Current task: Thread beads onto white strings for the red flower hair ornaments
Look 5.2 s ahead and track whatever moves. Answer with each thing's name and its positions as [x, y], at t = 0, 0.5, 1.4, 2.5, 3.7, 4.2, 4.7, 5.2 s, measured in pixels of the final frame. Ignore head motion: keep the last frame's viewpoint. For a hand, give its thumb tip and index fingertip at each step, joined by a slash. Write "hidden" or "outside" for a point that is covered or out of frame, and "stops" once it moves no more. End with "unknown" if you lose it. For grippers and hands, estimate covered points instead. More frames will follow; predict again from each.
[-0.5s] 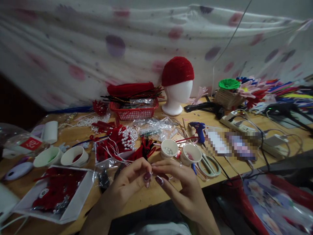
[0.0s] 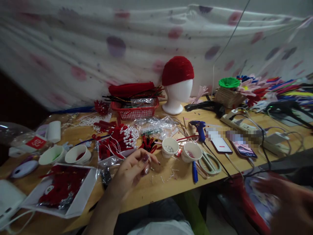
thin white string: [157, 167] [168, 169] [152, 155] [142, 159] [130, 156] [136, 151] [128, 161] [125, 160]
left hand: [150, 155]/[154, 162] [150, 158]/[151, 168] [131, 151]/[129, 158] [124, 139]/[122, 142] [122, 134]/[121, 138] [109, 126]/[104, 131] [119, 125]/[115, 129] [113, 125]/[110, 129]

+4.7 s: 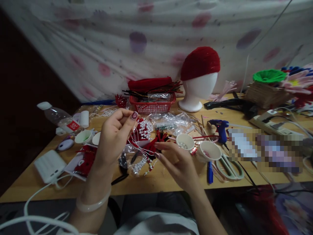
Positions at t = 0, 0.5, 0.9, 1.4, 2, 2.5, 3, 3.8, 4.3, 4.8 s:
thin white string: [144, 148] [141, 147] [151, 149] [166, 151] [162, 154] [159, 154] [152, 154] [164, 149] [170, 158] [163, 153]
left hand: [139, 114]/[135, 118] [134, 113]/[131, 117] [137, 115]/[132, 118] [153, 142]/[148, 141] [147, 149]/[144, 152] [145, 145]/[142, 146] [146, 142]/[142, 144] [152, 143]/[146, 144] [157, 146]/[153, 147] [153, 140]/[147, 142]
right hand: [159, 153]/[155, 147] [154, 155]/[153, 158] [169, 162]/[171, 165] [181, 153]/[180, 157] [181, 155]/[181, 158] [176, 157]/[174, 148] [165, 168]/[160, 165] [182, 158]/[180, 162] [188, 166]/[184, 159] [177, 167]/[174, 170]

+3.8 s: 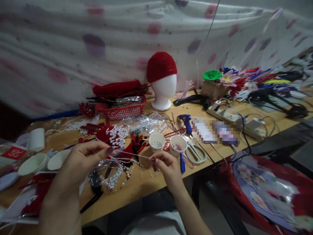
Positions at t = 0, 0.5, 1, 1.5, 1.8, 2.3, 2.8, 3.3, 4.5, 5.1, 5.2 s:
thin white string: [132, 154] [138, 162] [131, 159] [140, 163] [142, 168] [140, 157] [140, 155] [140, 164] [130, 142] [124, 141] [126, 142]
left hand: [117, 152]/[111, 154] [123, 153]/[119, 156] [117, 148]/[113, 152] [126, 159]/[124, 162] [142, 167]/[140, 177] [123, 149]/[120, 155] [117, 145]/[114, 152] [115, 140]/[113, 147] [118, 142]/[114, 149] [104, 145]/[99, 147] [104, 146]/[100, 149]
right hand: [151, 158]/[150, 162] [156, 164]/[152, 159] [146, 168]/[145, 172] [155, 167]/[156, 169] [134, 180]/[136, 166] [156, 160]/[153, 173] [163, 162]/[163, 175] [168, 165]/[167, 176] [141, 140]/[148, 148] [142, 138]/[150, 145] [144, 139]/[153, 144]

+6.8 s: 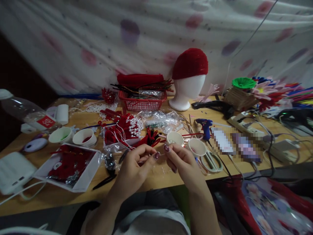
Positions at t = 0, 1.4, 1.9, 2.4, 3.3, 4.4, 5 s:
thin white string: [162, 154] [168, 163] [171, 167] [170, 166] [171, 173] [175, 177] [174, 179]
left hand: [159, 154]/[156, 158] [162, 161]/[158, 163] [165, 165]/[162, 168] [166, 163]/[161, 169] [172, 169]/[167, 172] [175, 174]/[165, 180] [172, 175]/[163, 181]
right hand: [165, 146]/[170, 162] [174, 163]/[173, 160] [179, 160]/[176, 168] unknown

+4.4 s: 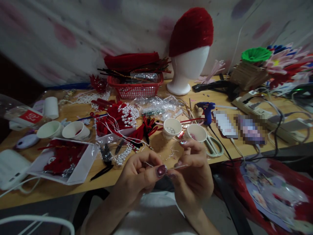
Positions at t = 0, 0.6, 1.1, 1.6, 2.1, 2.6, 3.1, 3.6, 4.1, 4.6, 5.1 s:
thin white string: [168, 169] [166, 172] [166, 173] [171, 178] [171, 174] [173, 172] [172, 173] [175, 169] [170, 161] [164, 160] [165, 162]
left hand: [167, 167]/[158, 172] [164, 169]/[155, 174] [165, 170]/[159, 175] [166, 171]/[161, 176] [167, 170]/[164, 176] [166, 164]/[160, 171] [168, 165]/[160, 173] [171, 166]/[161, 172] [163, 158]/[153, 166] [163, 157]/[151, 165] [165, 158]/[153, 167]
right hand: [171, 166]/[176, 169] [169, 171]/[169, 174] unknown

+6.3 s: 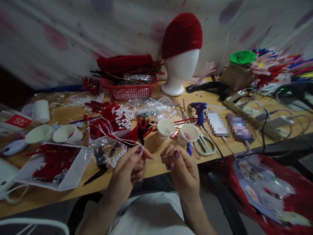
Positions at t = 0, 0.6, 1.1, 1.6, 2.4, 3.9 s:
thin white string: [161, 157] [158, 150] [147, 148] [134, 154] [156, 152] [122, 148]
left hand: [147, 148]/[147, 159] [123, 150]/[120, 156] [99, 151]/[99, 160] [78, 150]/[85, 168] [137, 153]/[132, 161] [114, 149]/[112, 154]
right hand: [176, 151]/[171, 168] [198, 140]/[196, 156] [198, 135]/[199, 152] [189, 132]/[189, 148] [188, 141]/[190, 160] [129, 162]/[128, 154]

